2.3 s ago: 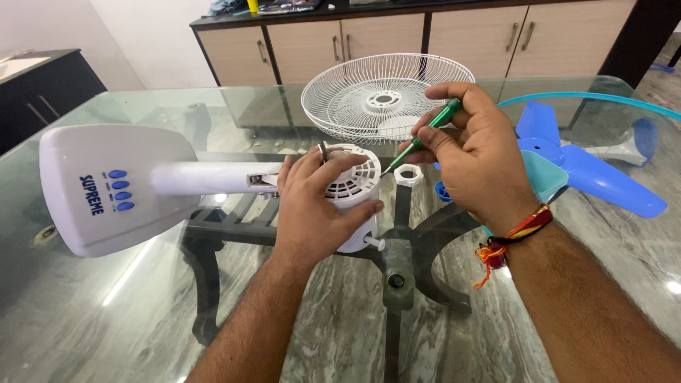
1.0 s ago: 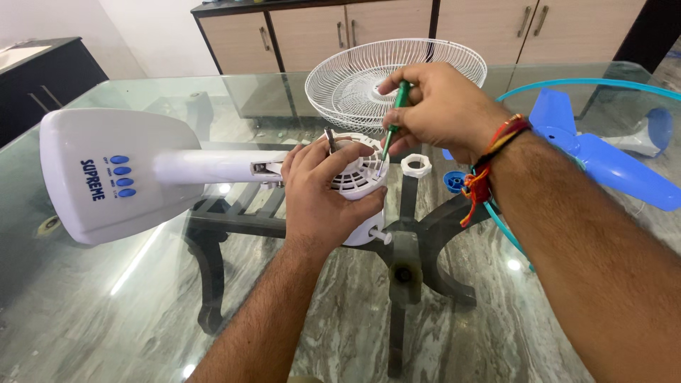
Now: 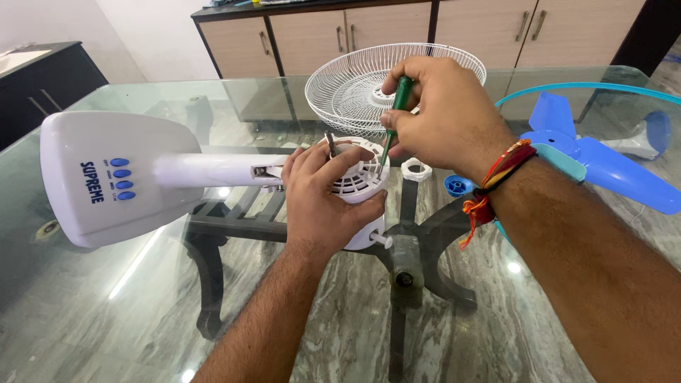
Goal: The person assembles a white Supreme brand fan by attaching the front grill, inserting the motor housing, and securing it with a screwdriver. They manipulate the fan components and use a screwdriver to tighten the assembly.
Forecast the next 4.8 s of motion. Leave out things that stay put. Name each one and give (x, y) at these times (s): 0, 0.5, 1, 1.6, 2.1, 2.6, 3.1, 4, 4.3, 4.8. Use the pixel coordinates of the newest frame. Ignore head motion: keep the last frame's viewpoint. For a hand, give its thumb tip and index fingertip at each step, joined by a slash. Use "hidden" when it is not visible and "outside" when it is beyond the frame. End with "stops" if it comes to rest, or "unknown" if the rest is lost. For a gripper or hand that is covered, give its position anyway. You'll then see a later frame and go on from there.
white Supreme fan body: (218, 170) (217, 169) (218, 168) (219, 167) (221, 168) (220, 163) (222, 165) (239, 151) (259, 146) (244, 144)
green screwdriver: (394, 123) (409, 140) (411, 135) (406, 127) (409, 141) (411, 133) (411, 133) (403, 120) (400, 114) (399, 122)
left hand: (378, 195)/(367, 158) (378, 193)/(368, 158) (388, 189)/(368, 162) (388, 183)/(367, 163) (380, 208)/(370, 167) (357, 198)/(360, 163) (367, 197)/(367, 158) (354, 186)/(352, 152) (354, 184)/(350, 153) (289, 135)/(302, 155)
right hand: (389, 120)/(390, 100) (403, 125)/(403, 122) (404, 124)/(405, 116) (399, 118)/(400, 106) (406, 130)/(407, 121) (406, 122)/(408, 113) (403, 123)/(407, 111) (401, 107)/(401, 87) (395, 103)/(395, 80) (396, 109)/(402, 90)

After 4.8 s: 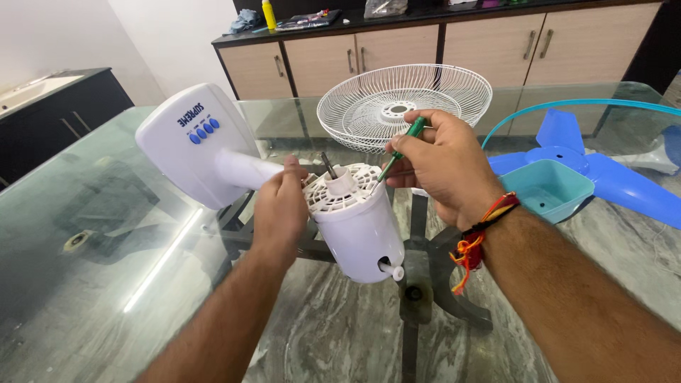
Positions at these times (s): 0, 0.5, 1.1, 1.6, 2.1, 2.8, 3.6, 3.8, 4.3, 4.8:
white Supreme fan body: (253, 171) (247, 167) (262, 164) (264, 159) (239, 149) (242, 180) (254, 194) (254, 195) (251, 193) (253, 198)
green screwdriver: (400, 150) (421, 161) (410, 196) (423, 195) (412, 183) (416, 188) hidden hidden hidden hidden
left hand: (295, 163)/(309, 180) (316, 179)/(329, 169) (345, 176)/(350, 176) (348, 160)/(350, 171) (350, 153)/(355, 158) (354, 194)/(356, 183) (358, 217)/(364, 192) (358, 218)/(363, 193) (353, 219)/(339, 186) (331, 223)/(312, 201)
right hand: (396, 139)/(402, 120) (411, 146)/(411, 127) (363, 180)/(367, 191) (361, 175)/(364, 175) (366, 192)/(376, 184) (376, 206)/(371, 186) (373, 224)/(379, 197) (374, 223)/(380, 196) (378, 221)/(383, 196) (377, 222)/(381, 201)

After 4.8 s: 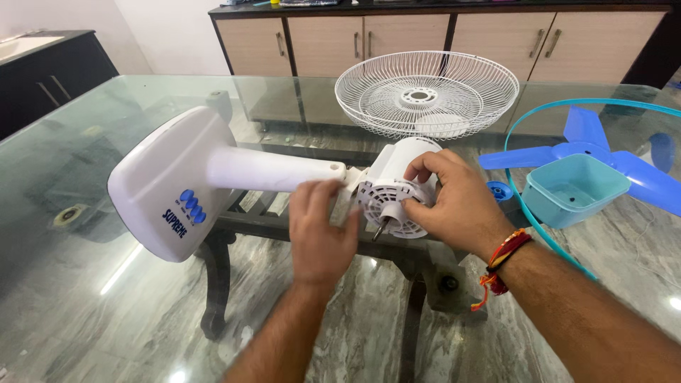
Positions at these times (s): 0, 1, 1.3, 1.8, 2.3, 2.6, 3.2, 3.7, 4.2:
white Supreme fan body: (277, 172) (263, 173) (265, 170) (260, 167) (263, 161) (237, 200) (236, 217) (251, 217) (251, 232)
green screwdriver: hidden hidden hidden (453, 214) (465, 191) (473, 176) (491, 142) (452, 142) (454, 169)
left hand: (357, 203)/(338, 179) (371, 214)/(359, 198) (369, 209)/(356, 199) (313, 196)/(347, 154) (339, 180)/(365, 162) (342, 193)/(352, 174) (366, 225)/(356, 195) (386, 209)/(359, 146) (393, 200)/(349, 162)
right hand: (407, 204)/(411, 183) (379, 197)/(368, 174) (383, 194)/(392, 160) (417, 204)/(440, 170) (415, 210)/(427, 152) (446, 159)/(444, 131) (475, 126)/(474, 94) (442, 112)/(445, 83) (446, 161)/(455, 155)

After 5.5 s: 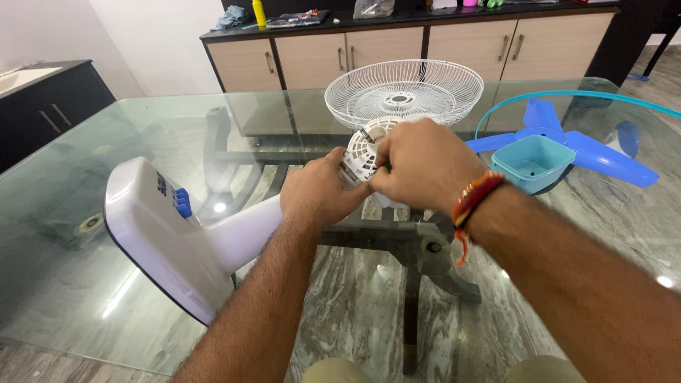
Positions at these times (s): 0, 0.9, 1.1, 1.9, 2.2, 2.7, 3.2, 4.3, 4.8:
green screwdriver: hidden (387, 149) (409, 150) (379, 193) (373, 193) (371, 191) (371, 191) (403, 185) (394, 181)
left hand: (374, 190)/(338, 150) (373, 193)/(340, 150) (371, 191)/(341, 148) (362, 185)/(372, 158) (362, 187)/(370, 160) (363, 194)/(367, 156) (365, 196)/(368, 153) (368, 183)/(361, 141) (378, 186)/(346, 136)
right hand: (382, 182)/(385, 172) (396, 153)/(396, 150) (409, 157)/(401, 149) (388, 196)/(378, 205) (382, 196)/(371, 206) (380, 195)/(368, 205) (381, 194)/(373, 202) (398, 189)/(396, 177) (385, 185)/(384, 174)

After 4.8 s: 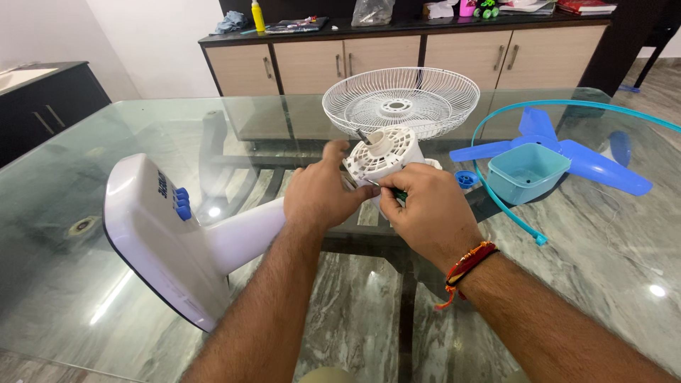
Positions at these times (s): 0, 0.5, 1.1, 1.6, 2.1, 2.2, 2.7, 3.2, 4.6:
white Supreme fan body: (251, 231) (250, 228) (252, 227) (254, 226) (254, 228) (253, 224) (252, 225) (249, 225) (248, 217)
green screwdriver: (392, 190) (390, 191) hidden hidden hidden (399, 177) (384, 158) (400, 143) (425, 136)
left hand: (375, 195)/(344, 145) (378, 195)/(345, 156) (375, 191)/(343, 154) (375, 193)/(344, 157) (381, 197)/(346, 155) (379, 202)/(349, 159) (366, 192)/(356, 156) (368, 191)/(356, 164) (362, 158)/(351, 174)
right hand: (383, 194)/(382, 184) (381, 194)/(380, 185) (377, 190)/(383, 192) (377, 193)/(381, 193) (387, 183)/(389, 181) (390, 185)/(389, 177) (401, 171)/(382, 151) (398, 157)/(393, 148) (388, 159)/(403, 155)

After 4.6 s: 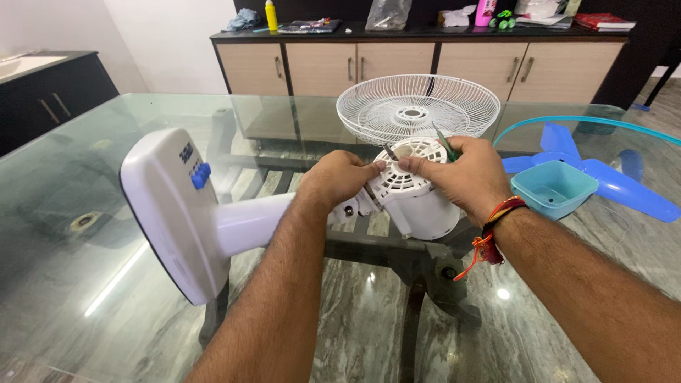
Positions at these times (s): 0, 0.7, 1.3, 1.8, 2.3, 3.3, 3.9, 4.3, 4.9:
white Supreme fan body: (261, 221) (251, 223) (260, 227) (254, 227) (245, 236) (246, 230) (249, 229) (254, 227) (254, 226)
green screwdriver: (447, 147) (441, 138) (436, 130) (460, 153) (482, 192) (454, 173) (444, 160) stops
left hand: (380, 167)/(366, 181) (379, 167)/(373, 172) (401, 155)/(402, 155) (398, 134)/(402, 147) (425, 163)/(418, 155) (420, 154)/(421, 159) (424, 144)/(399, 153) (427, 147)/(407, 157) (430, 145)/(405, 159)
right hand: (408, 168)/(422, 165) (423, 138)/(418, 155) (429, 145)/(419, 149) (457, 151)/(450, 152) (458, 159)/(455, 176) (425, 175)/(425, 168) (454, 166)/(444, 160) (457, 163)/(448, 160) (458, 161)/(448, 159)

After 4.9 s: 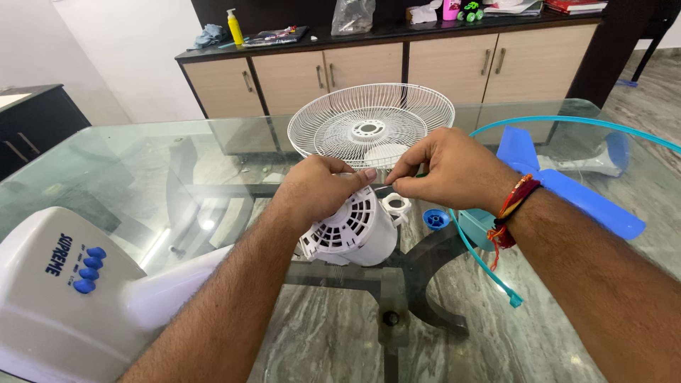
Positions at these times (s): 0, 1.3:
green screwdriver: (383, 187) (359, 163)
left hand: (371, 173)/(351, 187) (323, 206)/(328, 191)
right hand: (401, 189)/(392, 186) (350, 192)/(346, 182)

